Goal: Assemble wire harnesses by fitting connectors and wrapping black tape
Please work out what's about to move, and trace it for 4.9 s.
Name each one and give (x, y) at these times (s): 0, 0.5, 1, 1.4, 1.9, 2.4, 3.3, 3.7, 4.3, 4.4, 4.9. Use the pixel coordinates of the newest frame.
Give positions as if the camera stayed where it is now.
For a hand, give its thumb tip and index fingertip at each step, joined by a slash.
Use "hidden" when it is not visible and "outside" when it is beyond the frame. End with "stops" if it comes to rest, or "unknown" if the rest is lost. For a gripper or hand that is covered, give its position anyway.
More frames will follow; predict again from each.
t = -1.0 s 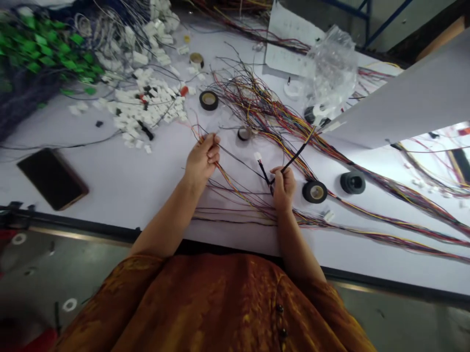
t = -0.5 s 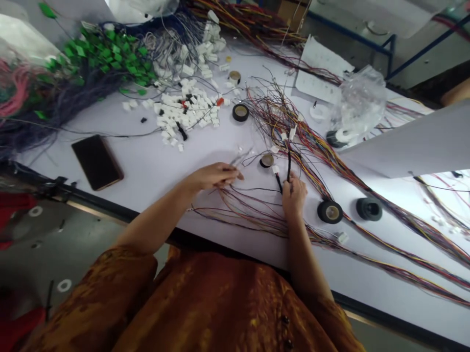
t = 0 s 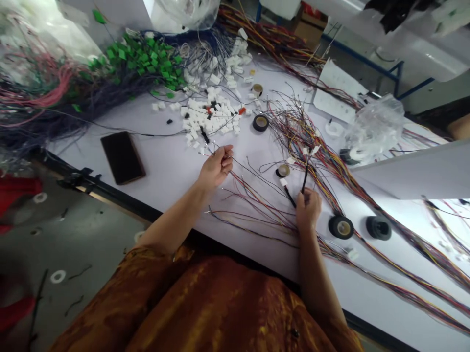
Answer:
multicolored wire harness with black taped branches: (288, 215) (271, 205) (266, 197) (261, 195) (275, 197) (279, 200) (273, 193) (273, 191) (274, 191) (274, 190) (270, 187)
small white plastic connector: hidden hidden hidden hidden hidden hidden hidden hidden (192, 125) (199, 128) (211, 143)
left hand: (223, 147)/(231, 148) (216, 137)/(218, 144) (216, 135)/(224, 146) (213, 134)/(222, 145) (215, 137)/(224, 146) (210, 139)/(218, 144) (198, 132)/(201, 133) (184, 131)/(184, 130) (197, 127)/(195, 127) (201, 131)/(200, 128) (212, 142)/(212, 144)
right hand: (300, 195)/(301, 193) (242, 173)/(238, 170) (236, 161)/(234, 159) (223, 159)/(226, 165) (324, 128)/(300, 128) (271, 137)/(276, 130) (212, 151)/(215, 154) (217, 146)/(220, 151) (224, 144)/(227, 148) (224, 144)/(228, 148) (218, 146)/(222, 151)

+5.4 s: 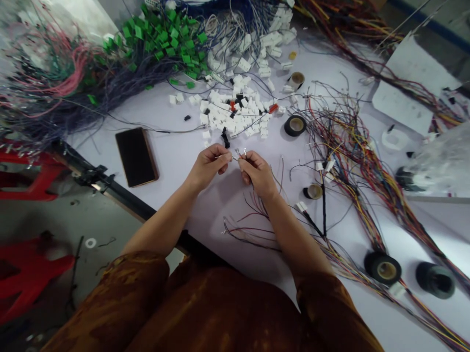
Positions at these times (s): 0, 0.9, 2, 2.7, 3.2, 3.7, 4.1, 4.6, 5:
small white plastic connector: (229, 155) (228, 157) (234, 163) stops
left hand: (232, 155)/(229, 159) (228, 151)/(226, 155) (238, 156)/(231, 163) (234, 156)/(236, 156) (236, 162)/(240, 161) (235, 157)/(230, 164) (232, 150)/(231, 159) (232, 149)/(230, 163) (238, 154)/(231, 164)
right hand: (239, 160)/(242, 163) (243, 160)/(243, 165) (239, 165)/(240, 172) (244, 159)/(240, 170) (233, 166)/(233, 182) (241, 158)/(240, 164) (238, 161)/(238, 165) (238, 166)/(243, 172) (238, 166)/(240, 171)

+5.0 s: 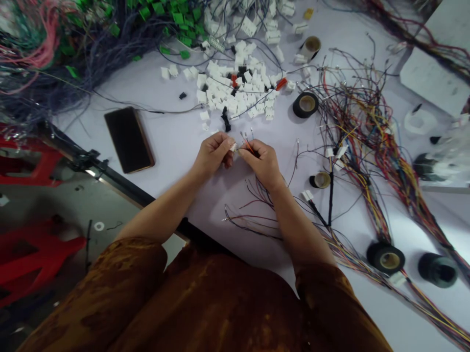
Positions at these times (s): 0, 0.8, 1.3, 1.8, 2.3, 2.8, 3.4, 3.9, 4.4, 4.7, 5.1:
right hand: (240, 151)/(242, 156) (242, 147)/(243, 150) (243, 148)/(244, 152) (243, 148)/(245, 157) (241, 151)/(245, 159) (241, 147)/(240, 152) (242, 147)/(245, 153) (243, 147)/(245, 153) (246, 145)/(247, 151) (248, 144)/(249, 150) (242, 148)/(244, 154)

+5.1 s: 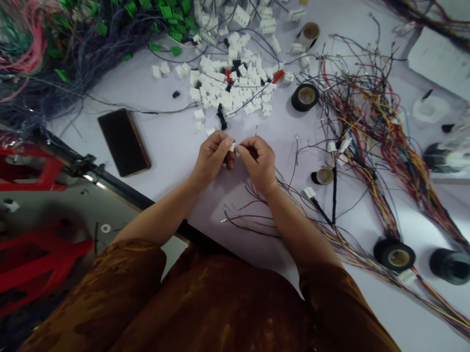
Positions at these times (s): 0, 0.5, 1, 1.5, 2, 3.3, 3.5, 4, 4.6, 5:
right hand: (238, 146)/(241, 153) (249, 137)/(249, 152) (239, 145)/(241, 149) (236, 149)/(241, 153) (235, 149)/(238, 152) (240, 144)/(240, 148) (243, 141)/(243, 146) (238, 147)/(242, 156) stops

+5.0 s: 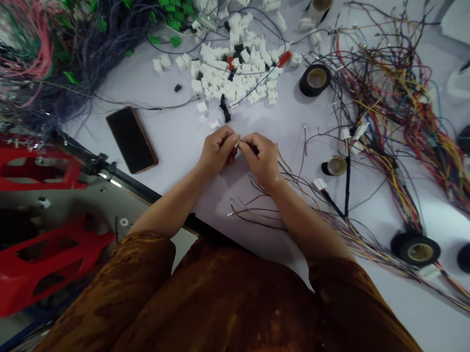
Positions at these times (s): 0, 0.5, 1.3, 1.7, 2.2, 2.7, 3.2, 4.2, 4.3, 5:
multicolored wire harness with black taped branches: (322, 206) (324, 207) (311, 218) (333, 244) (334, 246) (318, 257) (314, 264) (314, 244) (315, 246) (327, 286)
small white plastic connector: (237, 142) (234, 144) (209, 155) (204, 165) (205, 166) (202, 154) (198, 164) (215, 159) (212, 153) (220, 201)
large black tape roll: (416, 249) (416, 249) (416, 249) (415, 252) (375, 214) (244, 154) (233, 156) (267, 175) (260, 193) (267, 183)
left hand: (242, 134)/(234, 146) (239, 130)/(235, 142) (209, 151)/(215, 151) (202, 156)/(206, 159) (201, 156)/(209, 158) (204, 154)/(215, 152) (206, 172)/(217, 162) (243, 177)/(245, 173) (241, 167)/(244, 170) (255, 222)/(249, 207)
right hand: (242, 141)/(244, 150) (239, 145)/(239, 150) (329, 179)/(321, 174) (456, 242)/(451, 240) (388, 218)/(392, 204) (244, 142)/(239, 135) (230, 164)/(237, 162) (271, 187)/(282, 170) (252, 209)/(267, 184) (270, 198)/(289, 175)

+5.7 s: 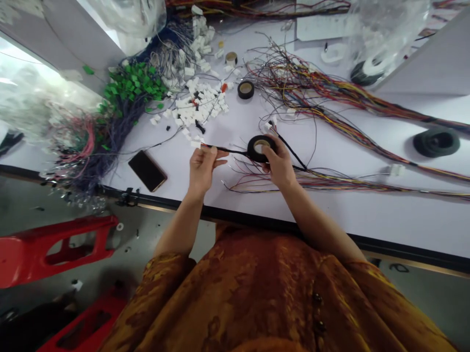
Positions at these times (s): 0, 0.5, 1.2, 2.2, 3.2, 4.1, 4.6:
multicolored wire harness with black taped branches: (300, 179) (305, 176) (312, 177) (331, 183) (299, 168) (302, 171) (296, 172)
small white plastic connector: (197, 144) (192, 143) (185, 145) (219, 102) (195, 148) (201, 155) (199, 167)
large black tape roll: (261, 149) (263, 149) (278, 153) (279, 152) hidden (359, 141) (359, 141)
left hand: (221, 147)/(220, 149) (249, 158)/(252, 160) (237, 144)/(239, 149) (270, 157)/(266, 157) (255, 155)/(254, 156) (255, 166)/(250, 157) (243, 164)/(241, 168)
right hand: (260, 141)/(262, 134) (254, 159)/(260, 145) (271, 155)/(273, 142) (268, 162)/(267, 141) unknown

